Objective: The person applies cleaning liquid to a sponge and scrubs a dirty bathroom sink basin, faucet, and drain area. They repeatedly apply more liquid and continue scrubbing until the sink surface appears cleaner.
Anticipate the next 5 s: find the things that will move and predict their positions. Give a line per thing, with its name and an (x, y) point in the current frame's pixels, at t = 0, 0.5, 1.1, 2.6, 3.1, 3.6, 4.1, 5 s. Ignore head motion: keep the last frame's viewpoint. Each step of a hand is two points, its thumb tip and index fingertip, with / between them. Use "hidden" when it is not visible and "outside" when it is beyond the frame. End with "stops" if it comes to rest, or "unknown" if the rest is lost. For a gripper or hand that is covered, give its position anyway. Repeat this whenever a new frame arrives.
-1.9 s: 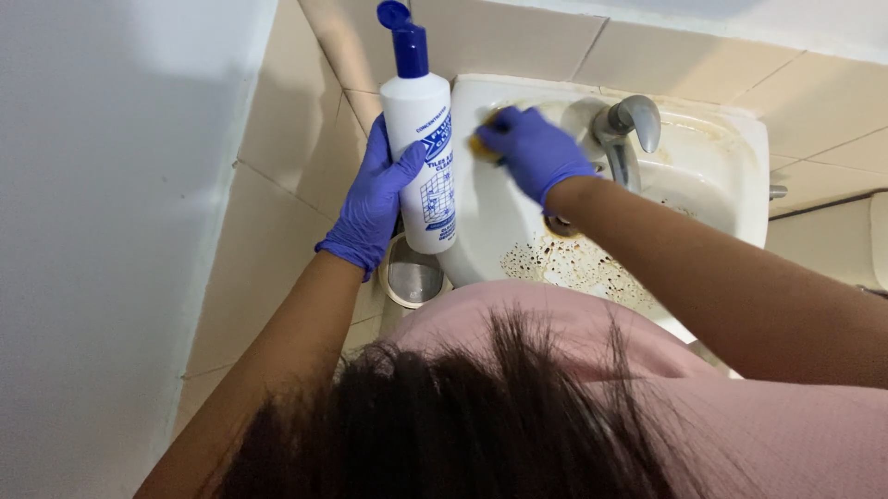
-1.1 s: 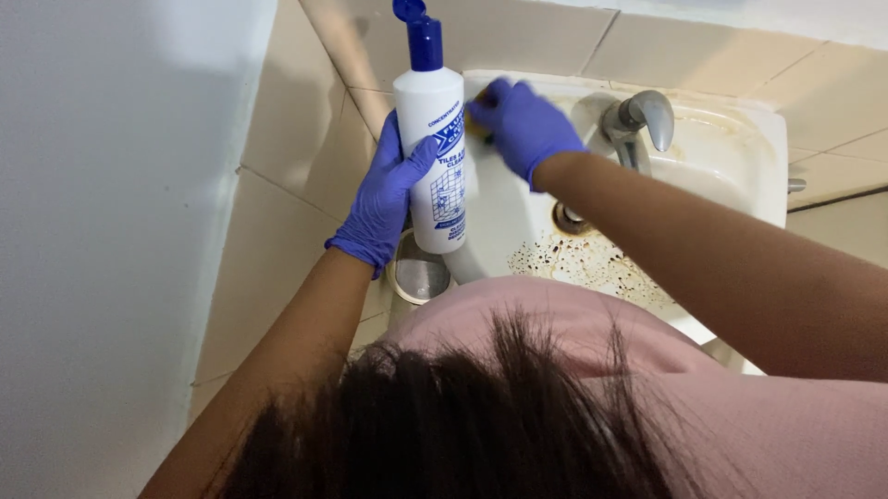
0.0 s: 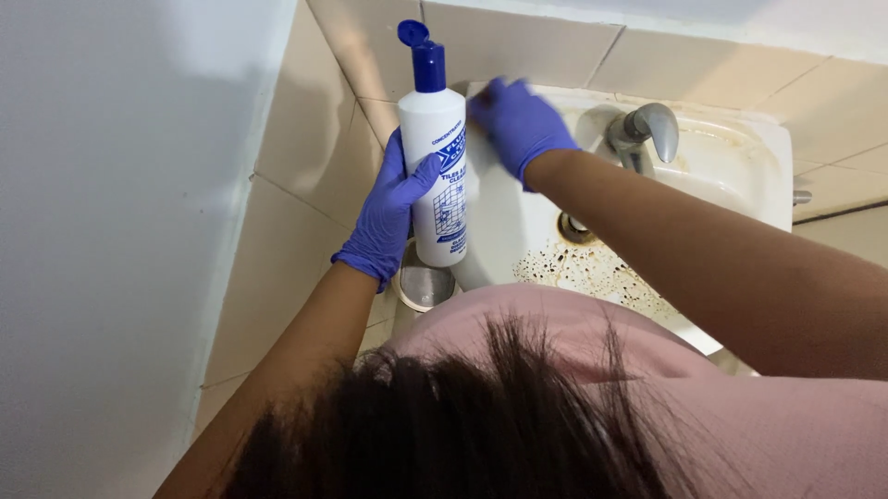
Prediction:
white cleaner bottle with blue cap: (434, 161) (432, 162) (435, 161) (425, 189) (449, 194) (465, 189) stops
yellow and green sponge: (479, 108) (471, 169) (528, 115) (474, 246) (627, 279) (579, 259) (536, 258) (519, 260)
left hand: (437, 159)/(432, 126) (444, 155)/(429, 118) (441, 161)/(430, 127) (436, 184)/(416, 149) (462, 194)/(443, 157) (471, 194)/(459, 159) (470, 199)/(456, 163) (472, 194)/(457, 156)
right hand: (472, 99)/(488, 111) (454, 178)/(463, 160) (524, 98)/(539, 101) (453, 254)/(476, 252) (643, 285)/(602, 281) (583, 264)/(584, 275) (525, 261)/(530, 260) (521, 274)/(503, 261)

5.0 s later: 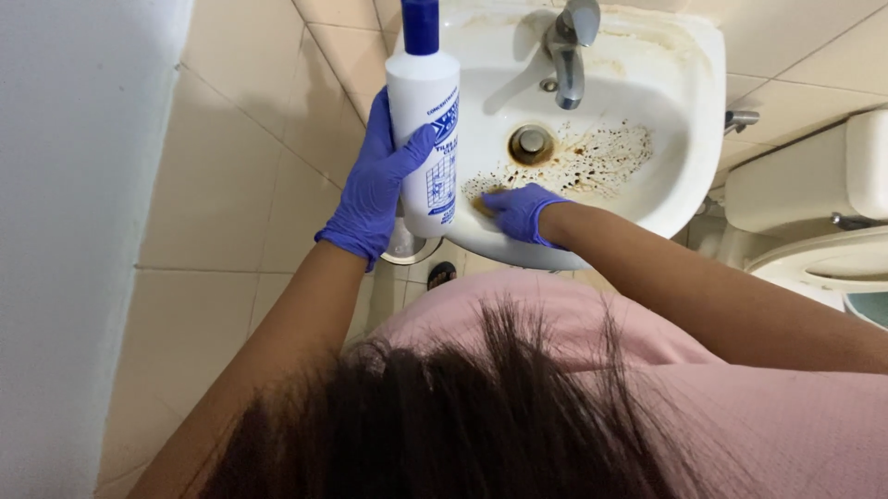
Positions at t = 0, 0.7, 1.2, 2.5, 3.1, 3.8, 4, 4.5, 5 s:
white cleaner bottle with blue cap: (425, 126) (436, 121) (437, 115) (437, 119) (428, 124) (423, 113) (433, 111) (425, 111) (416, 110)
yellow and green sponge: (488, 202) (510, 208) (478, 182) (607, 141) (570, 167) (479, 171) (487, 145) (476, 137) (461, 104)
left hand: (434, 132)/(416, 86) (443, 126)/(424, 73) (448, 132)/(424, 74) (453, 141)/(423, 72) (447, 145)/(410, 75) (441, 137)/(401, 70) (446, 138)/(414, 72) (437, 135)/(407, 73) (428, 132)/(403, 70)
right hand: (491, 217)/(472, 204) (513, 216)/(502, 199) (481, 202)/(454, 179) (596, 155)/(606, 156) (558, 196)/(562, 195) (486, 204)/(462, 171) (492, 186)/(470, 156) (458, 179)/(451, 145) (441, 158)/(435, 125)

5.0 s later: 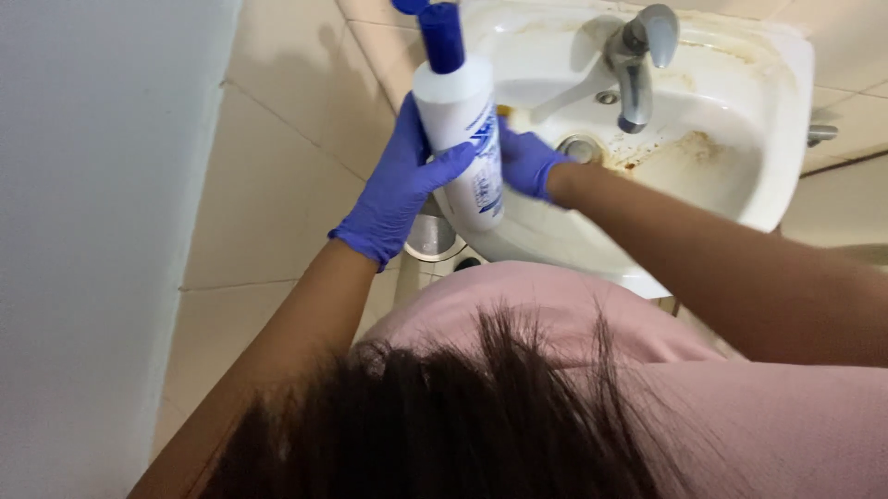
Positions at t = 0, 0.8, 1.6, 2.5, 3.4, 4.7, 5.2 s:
white cleaner bottle with blue cap: (459, 125) (478, 129) (480, 134) (488, 142) (505, 149) (469, 136) (466, 138)
yellow and green sponge: (504, 118) (524, 208) (659, 163) (585, 226) stops
chrome faucet lever handle: (656, 33) (656, 33) (656, 33) (635, 54) (623, 38) (644, 40) (644, 40)
left hand: (471, 148)/(449, 84) (494, 157)/(462, 81) (493, 164)/(471, 97) (502, 170)/(476, 104) (519, 175)/(499, 111) (484, 164)/(455, 101) (482, 167)/(453, 107)
right hand: (478, 168)/(474, 134) (537, 232)/(524, 219) (664, 148)/(663, 164) (630, 60)/(615, 99) (622, 33)/(615, 47) (629, 114)/(574, 112) (590, 171)/(585, 151)

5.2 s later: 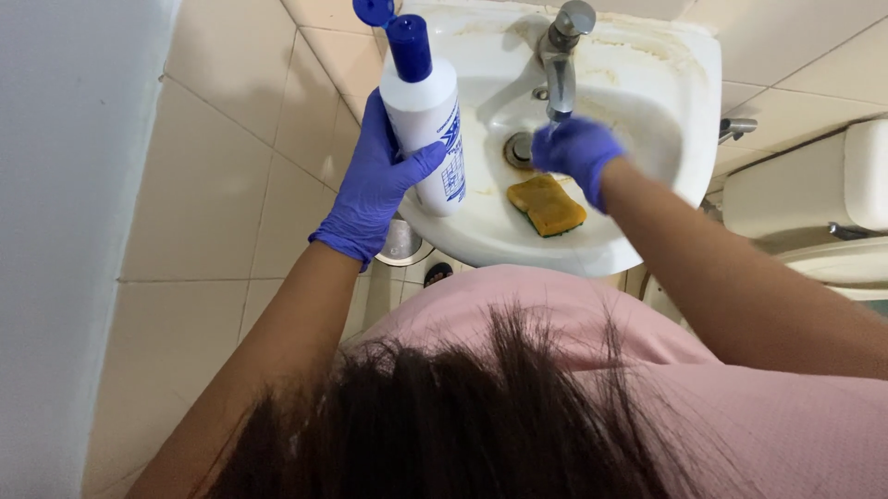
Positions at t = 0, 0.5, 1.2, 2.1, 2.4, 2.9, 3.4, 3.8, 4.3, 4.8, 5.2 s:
white cleaner bottle with blue cap: (425, 121) (435, 120) (437, 121) (436, 123) (438, 121) (430, 118) (425, 114) (406, 104) (403, 104) (399, 89) (414, 85)
yellow and green sponge: (545, 205) (575, 146) (534, 177) (563, 160) (564, 151) (574, 177) (548, 122) (558, 139) (497, 144) (472, 109) (482, 149)
left hand: (442, 149)/(410, 90) (452, 150)/(422, 87) (452, 152)/(421, 85) (455, 153)/(412, 80) (456, 153)/(412, 78) (442, 152)/(413, 91) (439, 143)/(407, 83) (426, 132)/(389, 73) (420, 135)/(381, 74) (419, 123)/(373, 55) (431, 127)/(391, 54)
right hand: (548, 157)/(543, 137) (562, 181)/(561, 150) (538, 164)/(548, 164) (548, 152)/(553, 157) (555, 153)/(567, 157) (581, 197)/(569, 174) (539, 115)/(541, 93) (558, 99)/(558, 126) (488, 172)/(478, 134) (469, 129)/(484, 98) (492, 184)/(481, 167)

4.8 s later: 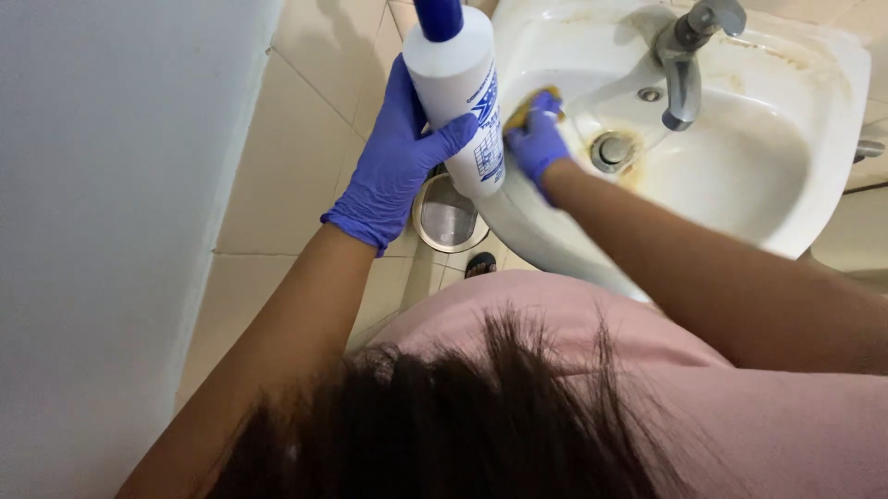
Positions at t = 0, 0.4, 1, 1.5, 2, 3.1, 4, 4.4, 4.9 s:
white cleaner bottle with blue cap: (458, 86) (473, 83) (483, 100) (482, 98) (488, 111) (493, 126) (507, 115) (506, 102) (519, 93)
yellow and green sponge: (530, 112) (533, 157) (593, 194) (640, 152) (649, 204) (598, 191) (702, 69) (725, 107) (711, 107)
left hand: (473, 124)/(435, 49) (485, 129)/(454, 49) (502, 136)/(467, 51) (499, 137)/(469, 55) (504, 148)/(473, 63) (510, 159)/(479, 72) (522, 148)/(497, 60) (522, 137)/(495, 45) (539, 130)/(505, 31)
right hand: (524, 131)/(544, 101) (540, 191)/(532, 173) (581, 199)/(576, 199) (630, 140)/(632, 142) (623, 231)/(624, 197) (604, 187)/(589, 158) (655, 118)/(671, 49) (706, 154)/(702, 84) (696, 151)/(689, 79)

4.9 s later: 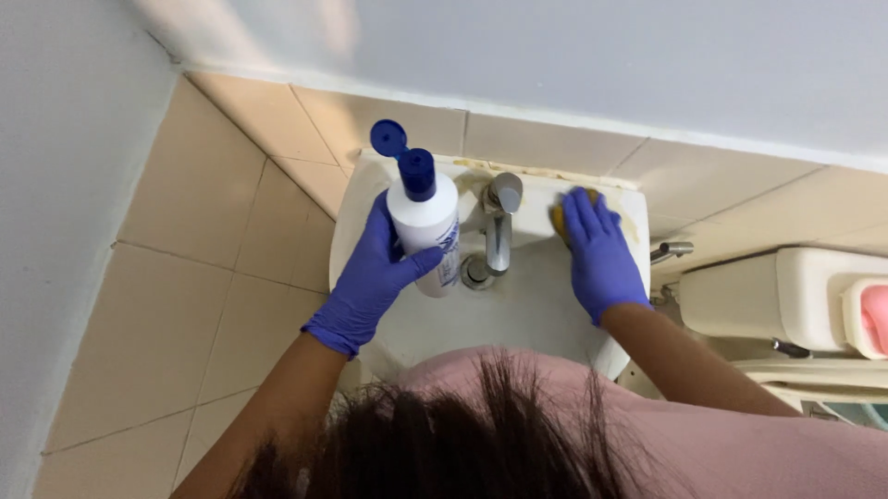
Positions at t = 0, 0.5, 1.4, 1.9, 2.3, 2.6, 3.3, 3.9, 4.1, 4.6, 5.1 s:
white cleaner bottle with blue cap: (427, 222) (432, 214) (412, 234) (411, 241) (414, 239) (415, 236) (415, 237) (420, 241) (444, 238) (428, 265) (442, 267)
yellow and green sponge: (573, 213) (499, 280) (526, 263) (563, 181) (530, 252) (519, 278) (544, 250) (547, 235) (545, 267) (545, 276) (546, 282)
left hand: (448, 248)/(409, 179) (449, 246)/(414, 178) (430, 261)/(398, 200) (423, 272)/(396, 211) (435, 267)/(401, 203) (435, 265)/(402, 200) (433, 267)/(400, 203) (434, 271)/(406, 211) (457, 272)/(438, 204) (467, 299)/(478, 236) (471, 298)/(493, 243)
right hand: (573, 246)/(553, 196) (496, 273)/(488, 242) (511, 237)/(507, 248) (564, 191)/(565, 168) (535, 256)/(519, 229) (503, 259)/(500, 238) (539, 214)/(530, 245) (547, 184)/(534, 222) (551, 242)/(534, 233) (541, 244)/(523, 251) (547, 246)/(527, 254)

